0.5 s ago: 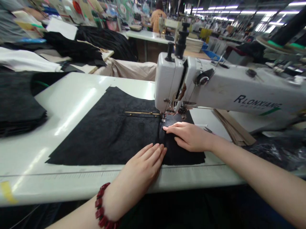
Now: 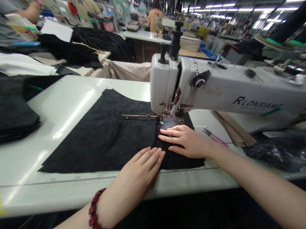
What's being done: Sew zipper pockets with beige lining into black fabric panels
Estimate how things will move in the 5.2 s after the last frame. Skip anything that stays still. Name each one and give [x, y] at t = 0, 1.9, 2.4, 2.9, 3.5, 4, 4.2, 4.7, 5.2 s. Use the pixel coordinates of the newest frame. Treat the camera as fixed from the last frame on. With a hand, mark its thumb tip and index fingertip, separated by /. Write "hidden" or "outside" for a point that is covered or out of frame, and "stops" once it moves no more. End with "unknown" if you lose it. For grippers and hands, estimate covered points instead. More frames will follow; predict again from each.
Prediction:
black fabric panel with brass zipper: [123, 135] hidden [200, 107] [145, 132] [130, 133] [128, 133] stops
small black label: hidden hidden hidden [281, 162] [169, 147] [166, 149] [166, 148] stops
right hand: [171, 149]/[160, 138] [273, 144]/[280, 143] [289, 143]/[287, 145] [294, 164]/[285, 166] [169, 146]/[173, 149] [167, 147]/[172, 150] [166, 146]/[170, 150] [165, 145]/[170, 151] [177, 158]/[166, 151]

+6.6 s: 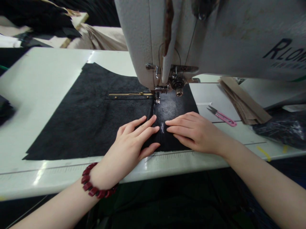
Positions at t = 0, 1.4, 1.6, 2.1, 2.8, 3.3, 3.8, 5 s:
right hand: [177, 136]/[168, 132] [176, 139]/[163, 134] [175, 139]/[163, 134] [186, 133]/[178, 129] [176, 141]/[163, 135] [176, 138]/[163, 132] [174, 138]/[163, 132] [177, 135]/[166, 130]

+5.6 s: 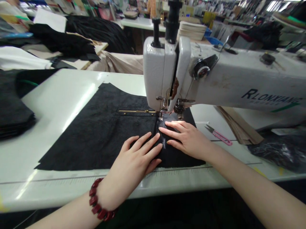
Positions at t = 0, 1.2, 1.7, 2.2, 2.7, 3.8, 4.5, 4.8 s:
black fabric panel with brass zipper: [124, 129] [124, 122] [126, 115] [127, 112] [128, 112] [129, 112] [128, 112] [126, 111]
small black label: [164, 143] [164, 143] [163, 131] [163, 127] [162, 126] stops
left hand: [159, 157]/[162, 147] [158, 150]/[161, 135] [159, 141]/[161, 128] [159, 137]/[161, 125] [158, 141]/[162, 134] [158, 140]/[163, 133] [156, 141]/[164, 135] [154, 140]/[164, 135]
right hand: [169, 142]/[161, 129] [168, 135]/[165, 122] [168, 127]/[171, 124] [168, 124]/[172, 123] [169, 136]/[162, 132] [173, 131]/[165, 130] [175, 130]/[165, 127] [173, 131]/[163, 128]

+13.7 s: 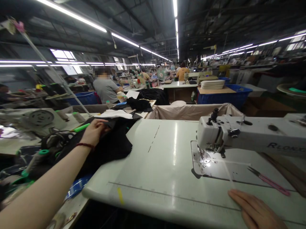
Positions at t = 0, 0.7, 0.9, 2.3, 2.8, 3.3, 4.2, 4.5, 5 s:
plain black fabric panel: [98, 146] [147, 162] [155, 176] hidden [190, 194] [190, 194] [180, 157] [180, 153] [179, 156]
black pocket piece with beige lining: hidden hidden hidden hidden outside [173, 202] [163, 184] [174, 173] [177, 179]
left hand: [109, 122]/[111, 120] [157, 116]/[152, 108] [170, 148]/[172, 141] unknown
right hand: [243, 212]/[232, 195] [246, 208]/[229, 192] [248, 208]/[230, 192] unknown

